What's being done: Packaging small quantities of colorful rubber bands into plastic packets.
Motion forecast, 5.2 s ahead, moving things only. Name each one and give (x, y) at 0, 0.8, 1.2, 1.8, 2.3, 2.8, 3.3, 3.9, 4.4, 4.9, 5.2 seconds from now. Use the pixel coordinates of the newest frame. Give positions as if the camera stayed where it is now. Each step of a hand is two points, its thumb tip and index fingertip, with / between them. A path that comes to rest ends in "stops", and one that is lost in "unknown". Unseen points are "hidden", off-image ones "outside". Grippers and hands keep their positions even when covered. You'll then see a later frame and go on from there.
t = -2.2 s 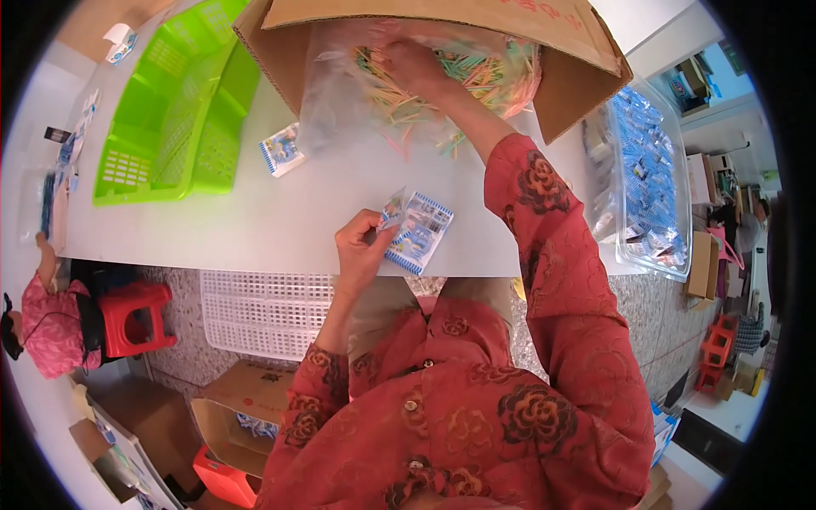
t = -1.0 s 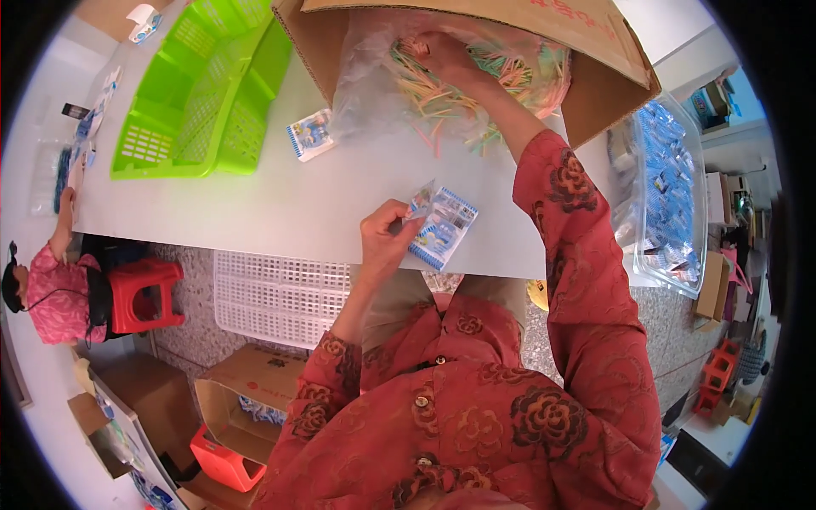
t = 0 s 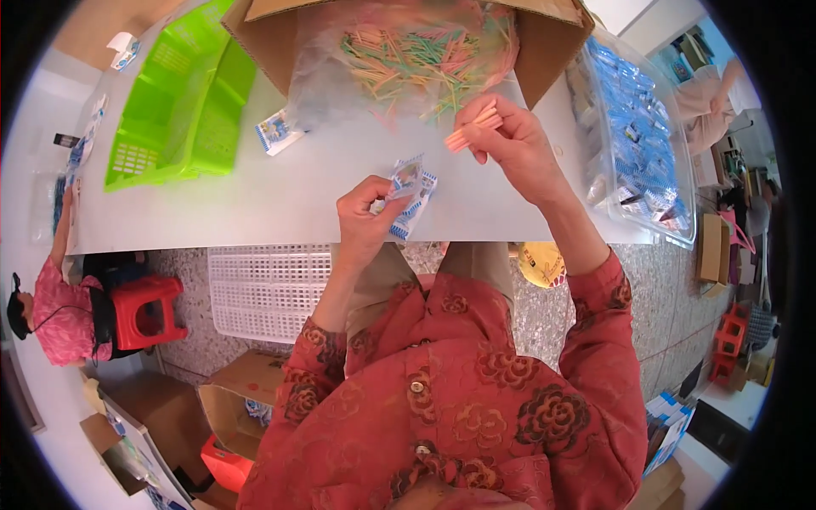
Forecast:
blue-striped clear plastic packet: (405, 178) (426, 189) (423, 174) (431, 173) (523, 152) (523, 145) stops
blue-striped clear plastic packet: (413, 210) (413, 210) (413, 210) (413, 210) (413, 210) (408, 197) (405, 185) (406, 194) (421, 191) (414, 188) (410, 192)
bunch of orange and pink rubber bands: (473, 127) (446, 158) (428, 187) (439, 183) (522, 159) stops
left hand: (402, 200)/(399, 191) (426, 199)/(427, 190) (425, 197)/(431, 185) (427, 194)/(425, 189) (387, 188)/(377, 172) (396, 197)/(385, 178) (399, 195)/(387, 181) (396, 187)/(391, 179) (409, 202)/(405, 198) (411, 209)/(404, 208) (407, 208)/(399, 209)
right hand: (462, 131)/(459, 131) (441, 167)/(428, 154) (457, 158)/(442, 140) (450, 175)/(441, 168) (524, 150)/(520, 138) (455, 174)/(453, 151) (421, 178)/(424, 166) (424, 172)/(420, 163) (423, 181)/(430, 180) (424, 189)/(421, 162) (430, 206)/(423, 183)

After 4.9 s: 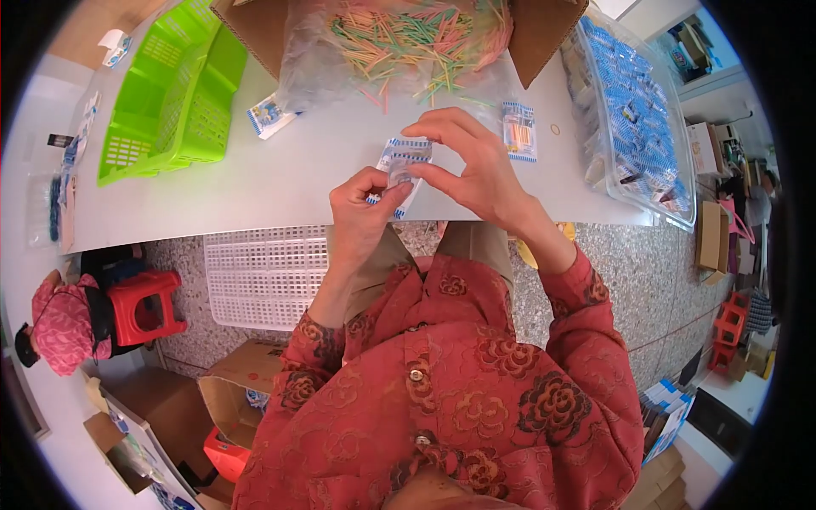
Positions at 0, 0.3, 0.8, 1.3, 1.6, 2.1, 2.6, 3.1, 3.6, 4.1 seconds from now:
blue-striped clear plastic packet: (407, 166) (403, 169) (342, 154) (363, 164) (370, 167) stops
left hand: (405, 188)/(398, 187) (401, 187)/(392, 188) (353, 171)/(347, 176) (363, 178)/(356, 183) (367, 183)/(361, 184) stops
right hand: (418, 166)/(413, 138) (423, 183)/(415, 159) (402, 97)/(400, 88) (379, 33)/(373, 30) (377, 9)/(367, 3) (379, 54)/(382, 46) (377, 61)/(379, 46) (374, 64)/(374, 56) (362, 65)/(364, 66) (359, 66)/(361, 63)

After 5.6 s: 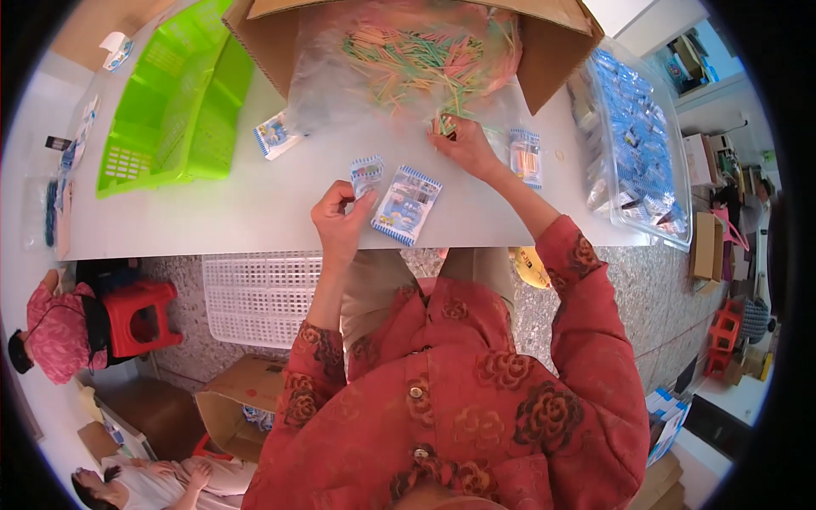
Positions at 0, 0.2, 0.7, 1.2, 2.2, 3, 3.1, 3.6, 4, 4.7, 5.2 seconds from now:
blue-striped clear plastic packet: (366, 177) (388, 169) (424, 156) (427, 141) (394, 150) (335, 179) (340, 179) (351, 177) (381, 179) stops
bunch of green, yellow and orange rubber bands: (445, 125) (453, 113) (467, 110) (454, 106) (399, 156) (342, 183) (345, 186) (356, 186) (380, 188) (382, 189) (376, 186)
small bunch of pink rubber bands: hidden hidden hidden hidden hidden hidden hidden (378, 107) (383, 134) (383, 140) (391, 143)
left hand: (371, 194)/(364, 196) (388, 186)/(378, 187) (419, 178)/(413, 177) (425, 162)/(415, 165) (393, 163)/(394, 154) (334, 191)/(332, 179) (340, 193)/(338, 179) (353, 191)/(350, 188) (377, 192)/(373, 185) stops
right hand: (428, 134)/(434, 134) (434, 127)/(439, 128) (443, 134)/(442, 134) (440, 127)/(436, 122) (426, 118)/(412, 103) (409, 123)/(398, 117) (404, 122)/(397, 118) (391, 120)/(392, 117) (384, 140)/(383, 132) (388, 145)/(387, 140) (394, 149)/(393, 144)

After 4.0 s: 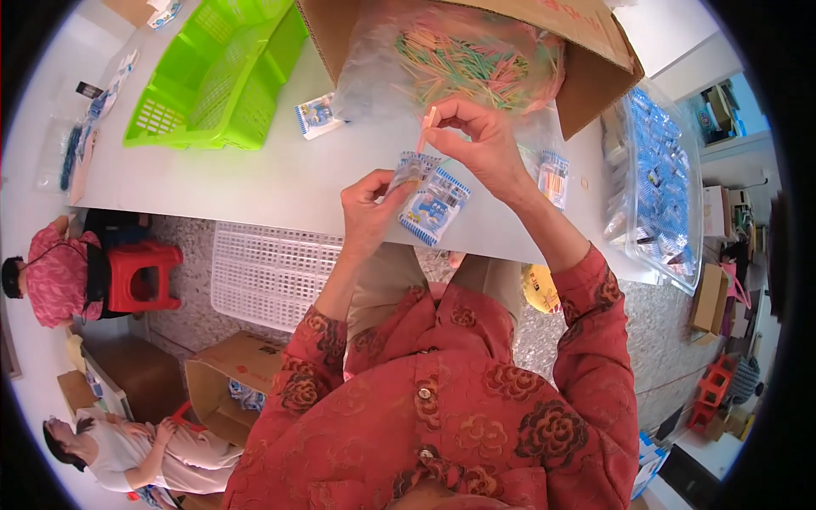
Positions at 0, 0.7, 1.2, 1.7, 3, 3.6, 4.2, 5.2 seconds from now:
blue-striped clear plastic packet: (413, 175) (418, 178) (413, 177) (422, 182) (430, 179) (443, 194) (463, 188) (553, 188)
bunch of green, yellow and orange rubber bands: (411, 184) (416, 185) (410, 182) (419, 187) (432, 188) (443, 202) (462, 197) (553, 196)
small bunch of pink rubber bands: (426, 130) (426, 136) (432, 140) (423, 151) (427, 179) (435, 191) hidden hidden
left hand: (407, 187)/(404, 180) (411, 190)/(408, 182) (408, 187)/(406, 180) (413, 190)/(412, 182) (420, 190)/(421, 174) (429, 200)/(428, 192) (446, 202)/(447, 191) (420, 211)/(407, 185)
right hand: (427, 136)/(426, 129) (430, 141)/(430, 137) (435, 146)/(435, 141) (428, 162)/(430, 153) (445, 148)/(433, 131) (443, 160)/(440, 152) (465, 194)/(456, 171) (546, 191)/(553, 170)

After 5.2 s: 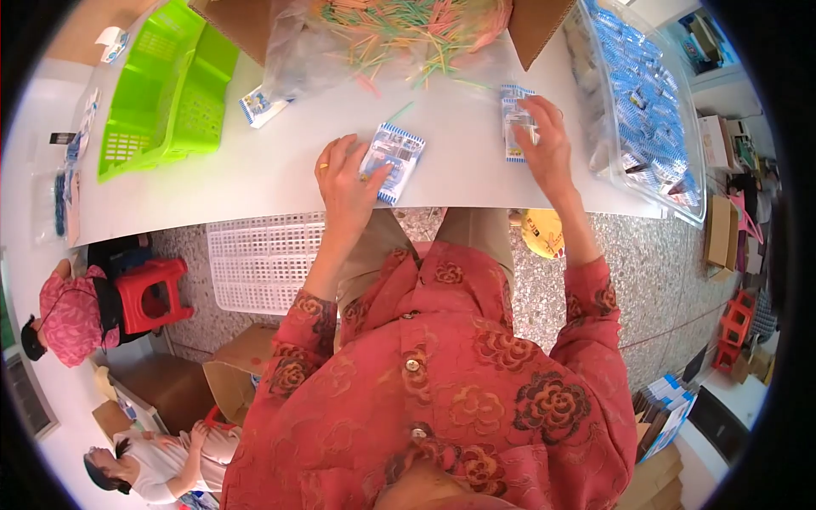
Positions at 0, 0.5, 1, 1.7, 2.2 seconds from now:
blue-striped clear plastic packet: (391, 162) (395, 158) (390, 166) (381, 163) (394, 184)
left hand: (384, 171)/(365, 148) (386, 168)/(377, 152) (389, 175)/(384, 169) (390, 177)/(383, 181) (410, 197)/(407, 185)
right hand: (517, 128)/(520, 105) (407, 150)/(404, 123) (407, 156)/(408, 146) (420, 168)/(414, 143) (410, 186)/(424, 178)

